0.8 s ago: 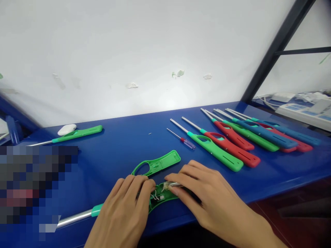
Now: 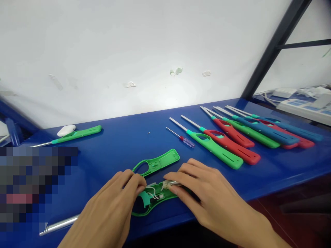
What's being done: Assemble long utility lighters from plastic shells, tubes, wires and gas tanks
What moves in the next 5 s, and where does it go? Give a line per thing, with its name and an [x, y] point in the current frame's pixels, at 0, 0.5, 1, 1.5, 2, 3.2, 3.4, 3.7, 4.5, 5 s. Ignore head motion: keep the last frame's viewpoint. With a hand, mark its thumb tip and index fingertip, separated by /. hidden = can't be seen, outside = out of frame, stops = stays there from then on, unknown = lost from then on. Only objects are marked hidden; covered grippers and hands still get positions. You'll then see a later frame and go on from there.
open green lighter shell with metal tube and wires: [147, 200] [147, 200] [146, 206] [146, 205] [146, 206] stops
clear plastic gas tank: [176, 183] [175, 184] [173, 182] [173, 184] [171, 185] [172, 185] [172, 186] [171, 185] [171, 186] [169, 187]
left hand: [126, 194]/[145, 187] [140, 188]/[150, 181] [143, 188]/[154, 190] [143, 188]/[153, 191] [147, 190]/[155, 195] [143, 191]/[154, 192] [145, 191]/[155, 191] [144, 191]/[153, 193] [145, 189]/[154, 190] [144, 193]/[155, 194]
right hand: [170, 187]/[163, 185] [170, 186]/[162, 183] [168, 184]/[160, 179] [166, 187]/[159, 183] [166, 188]/[159, 182] [167, 189]/[159, 185] [166, 190]/[160, 185] [169, 188]/[159, 185] [169, 188]/[158, 188] [174, 191]/[155, 189]

